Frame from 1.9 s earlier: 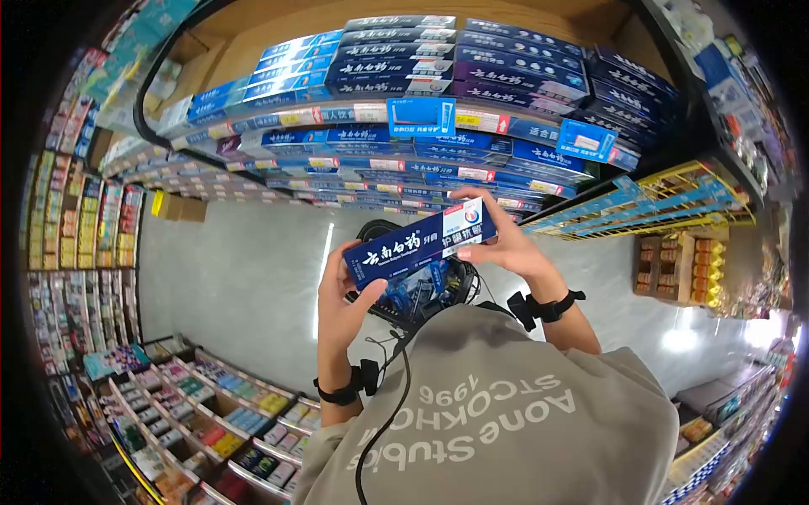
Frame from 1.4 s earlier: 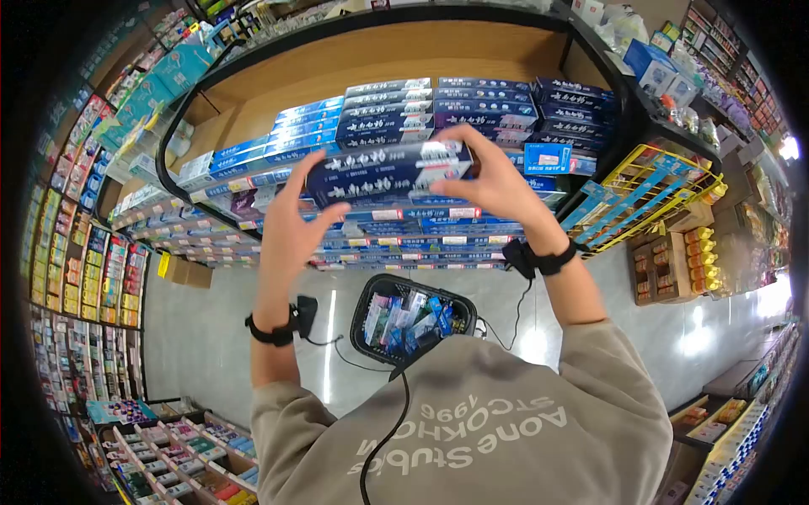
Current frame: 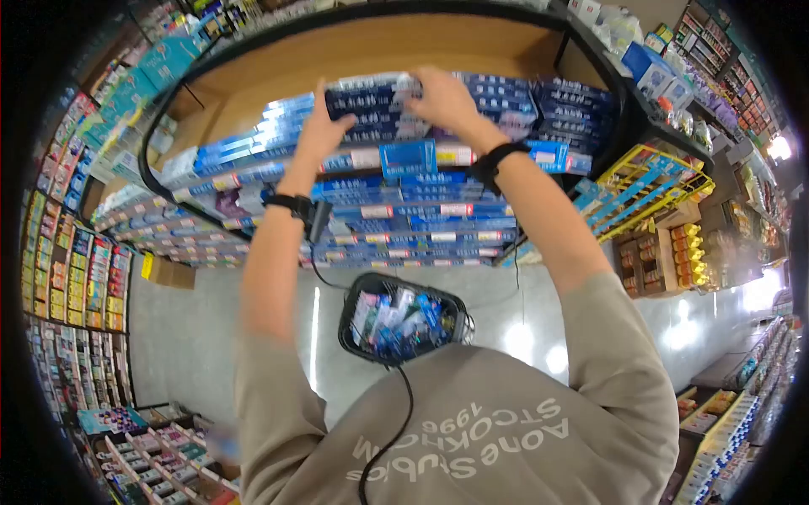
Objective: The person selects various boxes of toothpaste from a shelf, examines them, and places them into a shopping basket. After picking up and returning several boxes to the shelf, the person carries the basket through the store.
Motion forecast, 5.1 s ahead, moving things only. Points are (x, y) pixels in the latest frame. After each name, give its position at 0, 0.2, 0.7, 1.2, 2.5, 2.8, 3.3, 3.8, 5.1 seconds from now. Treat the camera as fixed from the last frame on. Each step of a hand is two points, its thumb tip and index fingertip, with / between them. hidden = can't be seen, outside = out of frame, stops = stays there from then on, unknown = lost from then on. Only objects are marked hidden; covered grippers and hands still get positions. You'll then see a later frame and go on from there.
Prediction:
white Lengsuanling toothpaste box: hidden hidden hidden hidden hidden (375, 332) (372, 358) (348, 434) (257, 477)
left hand: (352, 116)/(320, 78) (334, 128)/(310, 103) (335, 387)/(325, 375) (352, 433)/(348, 429) (316, 404)/(317, 402) (307, 400)/(305, 393) (331, 396)/(317, 378) (340, 467)/(313, 451) (263, 494)/(259, 486)
right hand: (406, 97)/(411, 73) (411, 100)/(417, 69) (438, 327)/(439, 319) (379, 319)/(380, 314) (381, 342)/(388, 332) (380, 338)/(395, 331) (386, 348)/(393, 347) (377, 399)/(374, 408) (254, 455)/(252, 457)

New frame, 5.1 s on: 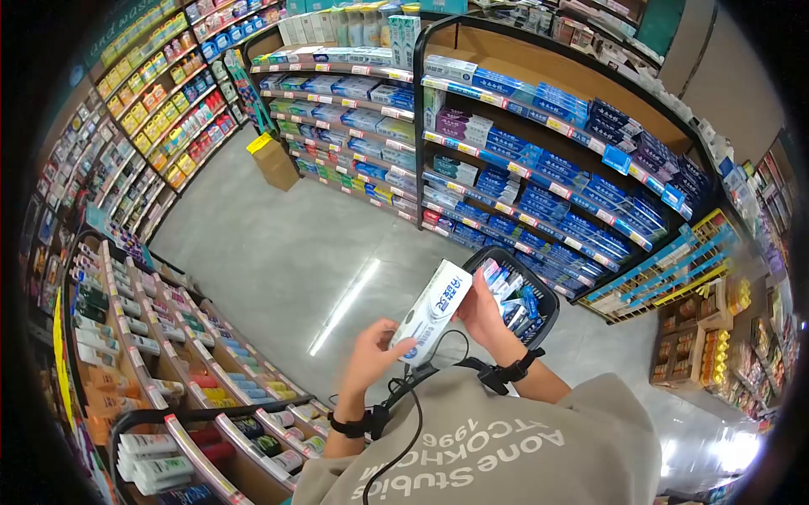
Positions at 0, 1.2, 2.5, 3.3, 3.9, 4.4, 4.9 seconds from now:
white Lengsuanling toothpaste box: (431, 312) (331, 291) (361, 169) (394, 131) (412, 114) (431, 104) (424, 92)
left hand: (413, 342)/(406, 334) (336, 319)/(338, 309) (339, 187)/(331, 171) (376, 137)/(370, 124) (393, 116)/(391, 104) (411, 105)/(412, 93) (403, 99)/(403, 82)
right hand: (478, 268)/(446, 283) (348, 296)/(341, 280) (392, 152)/(382, 154) (409, 126)/(411, 133) (427, 111)/(430, 118) (446, 103)/(449, 110) (439, 89)/(444, 95)

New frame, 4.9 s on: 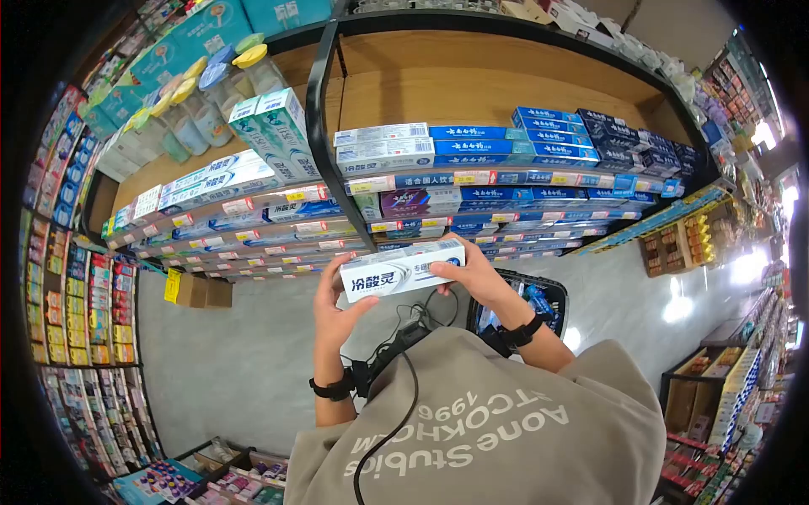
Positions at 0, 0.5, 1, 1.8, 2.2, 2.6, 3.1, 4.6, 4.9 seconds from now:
white Lengsuanling toothpaste box: (402, 270) (416, 270) (462, 227) (464, 208) (460, 208) (482, 201) (492, 204) (459, 192) (446, 185)
left hand: (377, 300)/(347, 255) (389, 299)/(359, 252) (386, 201)/(368, 168) (370, 146)/(350, 127) (371, 150)/(355, 136) (416, 157)/(405, 121) (415, 163)/(410, 123) (404, 204)/(404, 172) (394, 201)/(388, 165)
right hand: (431, 265)/(434, 254) (443, 266)/(439, 248) (492, 226)/(489, 213) (491, 208)/(490, 200) (486, 209)/(486, 201) (509, 203)/(507, 194) (519, 208)/(517, 199) (488, 191)/(485, 183) (476, 184)/(473, 174)

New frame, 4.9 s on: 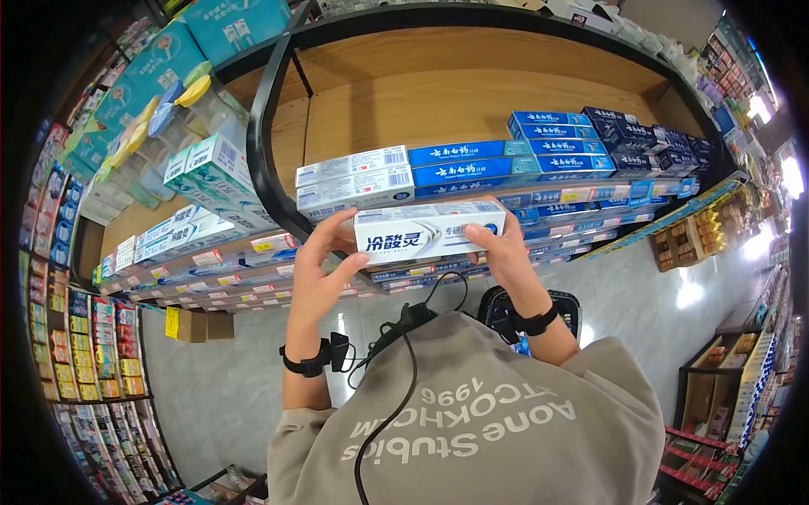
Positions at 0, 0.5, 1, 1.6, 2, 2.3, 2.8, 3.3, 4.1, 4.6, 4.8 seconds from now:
white Lengsuanling toothpaste box: (430, 231) (427, 245) (426, 266) (425, 263) (419, 261) (420, 260) (427, 247) (385, 172) (358, 177) stops
left hand: (365, 258)/(353, 212) (356, 273)/(349, 232) (360, 300)/(355, 254) (359, 298)/(355, 253) (354, 297)/(353, 255) (355, 295)/(356, 255) (357, 281)/(347, 241) (338, 223)/(299, 175) (347, 203)/(365, 150) (350, 195)/(355, 154) (349, 196)/(350, 156)
right hand: (467, 227)/(465, 209) (463, 240)/(461, 215) (458, 260)/(460, 236) (456, 260)/(459, 236) (449, 259)/(454, 235) (450, 259)/(455, 236) (460, 246)/(464, 219) (427, 193)/(435, 154) (391, 196)/(392, 152) stops

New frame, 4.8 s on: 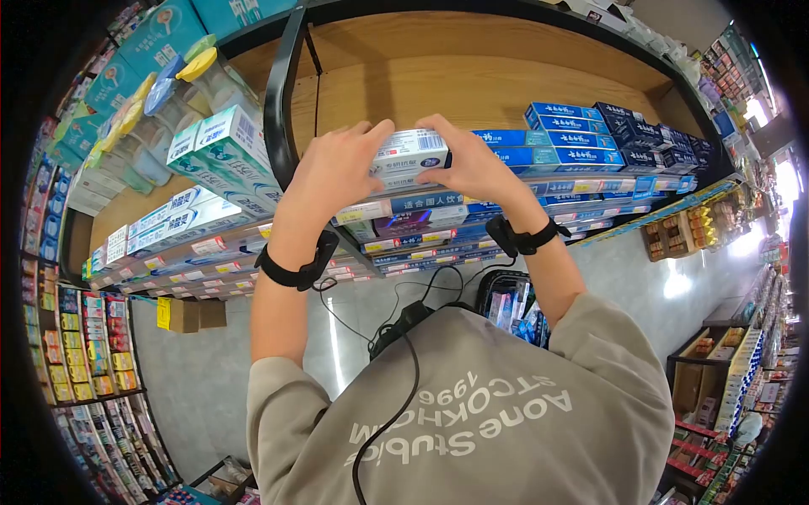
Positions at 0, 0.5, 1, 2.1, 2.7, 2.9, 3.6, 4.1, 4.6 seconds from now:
left hand: (375, 179)/(379, 137) (377, 187)/(389, 132) (338, 267)/(319, 243) (429, 283)/(424, 272) (505, 289)/(502, 286) (506, 314)/(504, 311) (478, 367)/(477, 364) (522, 355)/(518, 348) (554, 367)/(560, 344)
right hand: (422, 177)/(420, 131) (434, 174)/(433, 116) (560, 223)/(554, 220) (458, 227)/(466, 165) (535, 353)/(533, 354) (524, 359)/(523, 361) (537, 322)/(546, 319) (552, 353)/(564, 347) (572, 343)/(570, 322)

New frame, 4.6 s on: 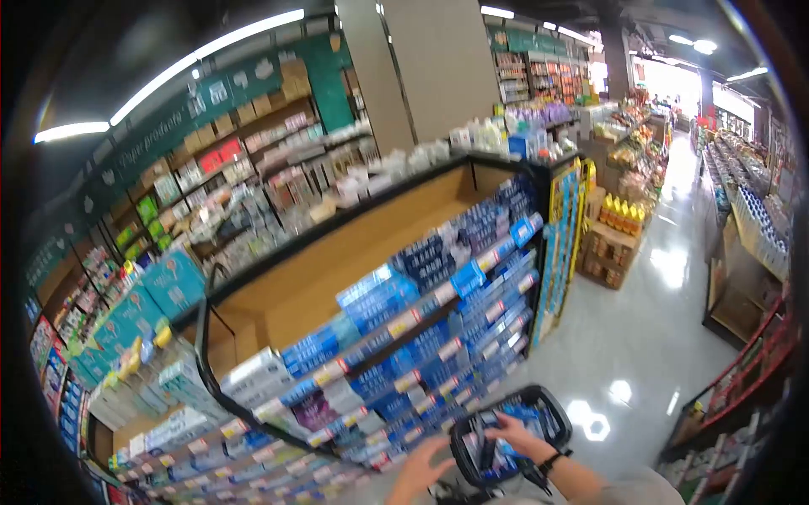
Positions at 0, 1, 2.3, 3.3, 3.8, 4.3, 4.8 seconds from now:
navy Yunnan Baiyao toothpaste box: (484, 442) (466, 445) (484, 433) (473, 440) (461, 445) (458, 439) (474, 440)
left hand: (454, 461)/(448, 441) (418, 443)/(416, 437) (437, 444)/(417, 419) (436, 449)/(416, 422) (425, 460)/(409, 437) (422, 456)/(407, 435) (438, 452)/(424, 431)
right hand: (485, 434)/(482, 419) (515, 440)/(498, 419) (538, 433)/(532, 423) (532, 434)/(520, 416) (546, 433)/(541, 418) unknown

